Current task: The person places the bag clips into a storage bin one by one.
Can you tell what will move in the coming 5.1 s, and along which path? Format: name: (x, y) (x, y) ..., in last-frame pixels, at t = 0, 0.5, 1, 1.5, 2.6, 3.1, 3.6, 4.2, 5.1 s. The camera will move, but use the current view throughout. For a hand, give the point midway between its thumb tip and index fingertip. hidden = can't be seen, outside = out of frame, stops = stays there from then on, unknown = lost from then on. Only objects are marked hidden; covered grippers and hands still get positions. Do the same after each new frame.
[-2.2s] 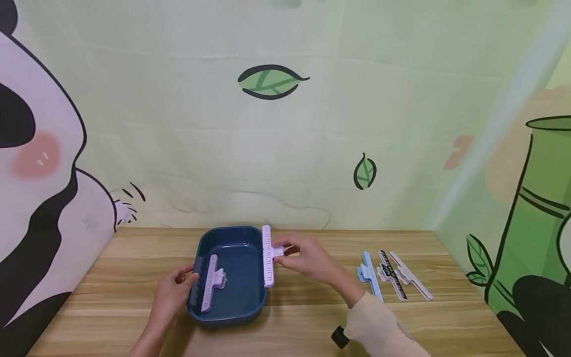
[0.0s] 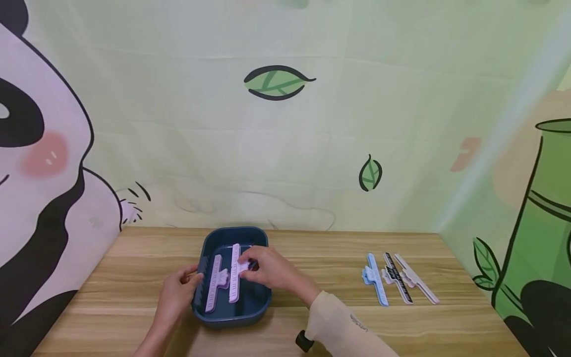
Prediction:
purple bag clip with printed markings: (236, 273) (237, 278) (225, 278) (216, 282) stops
right hand: (240, 262) (237, 264) (226, 263) (223, 264) (254, 249) (278, 242) (298, 241) (325, 240) (369, 244)

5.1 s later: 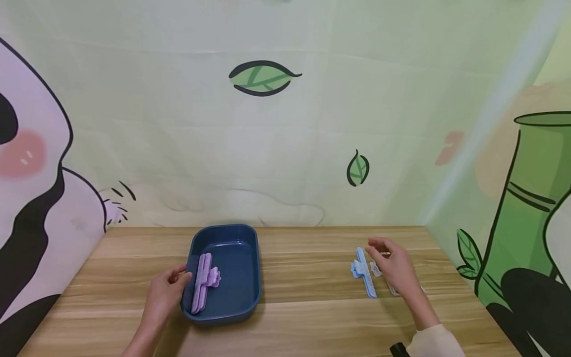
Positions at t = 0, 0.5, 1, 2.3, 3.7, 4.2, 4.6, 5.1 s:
right hand: (358, 238) (387, 246) (395, 256) (384, 262) (387, 262) (390, 263) (391, 263) (397, 259)

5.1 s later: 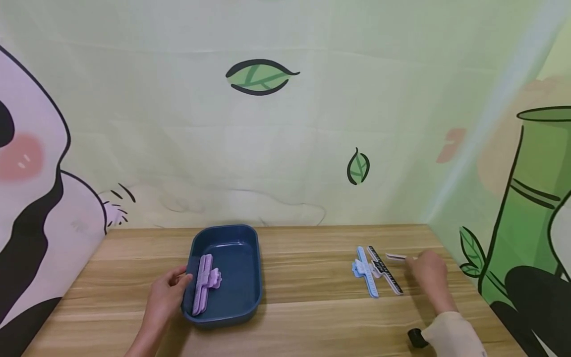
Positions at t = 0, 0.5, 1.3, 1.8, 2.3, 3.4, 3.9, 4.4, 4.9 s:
white bag clip: (407, 259) (418, 248) (435, 227) (448, 214) (450, 208) (446, 208) (435, 211) (414, 215) (403, 215)
right hand: (399, 257) (411, 243) (427, 221) (440, 211) (442, 206) (437, 206) (426, 208) (407, 212) (396, 211)

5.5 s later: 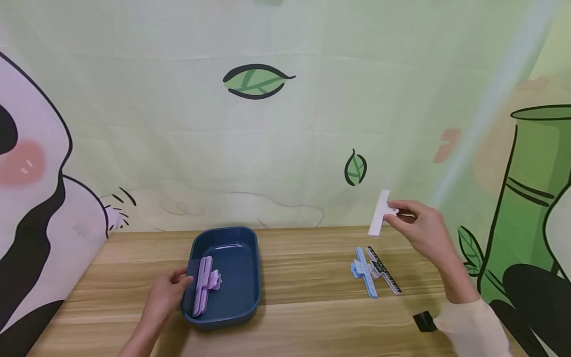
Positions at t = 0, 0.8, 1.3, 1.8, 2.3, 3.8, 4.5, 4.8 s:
white bag clip: (381, 212) (344, 218) (315, 221) (286, 229) (260, 239) (219, 264) (225, 280) (225, 281)
right hand: (376, 208) (341, 214) (313, 216) (286, 223) (262, 231) (221, 253) (223, 265) (221, 265)

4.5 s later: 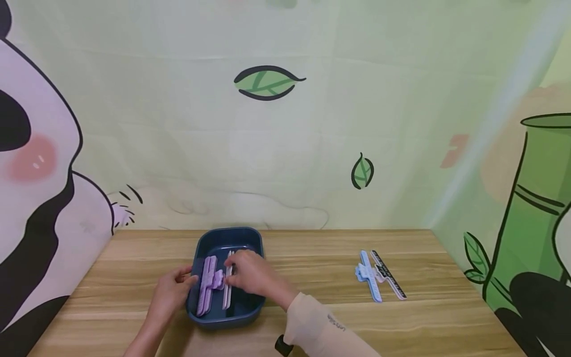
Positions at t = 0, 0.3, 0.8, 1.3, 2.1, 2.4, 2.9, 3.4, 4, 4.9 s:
black and white patterned bag clip: (387, 274) (387, 274) (387, 274) (387, 274) (387, 274) (387, 274) (387, 274) (384, 269) (381, 264) (380, 260)
right hand: (228, 265) (226, 265) (229, 261) (239, 253) (279, 244) (297, 244) (328, 247) (357, 253) (373, 264) (370, 263)

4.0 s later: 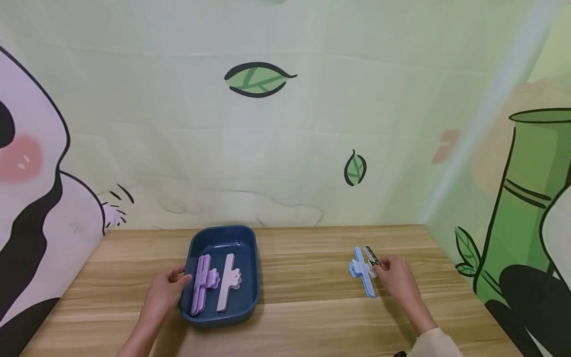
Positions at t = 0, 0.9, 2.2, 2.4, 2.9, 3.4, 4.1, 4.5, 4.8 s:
black and white patterned bag clip: (374, 260) (374, 256) (381, 257) (385, 254) (398, 246) (411, 232) (423, 219) (428, 215) (431, 213)
right hand: (366, 260) (363, 259) (378, 256) (382, 254) (391, 242) (402, 227) (414, 215) (416, 212) (419, 211)

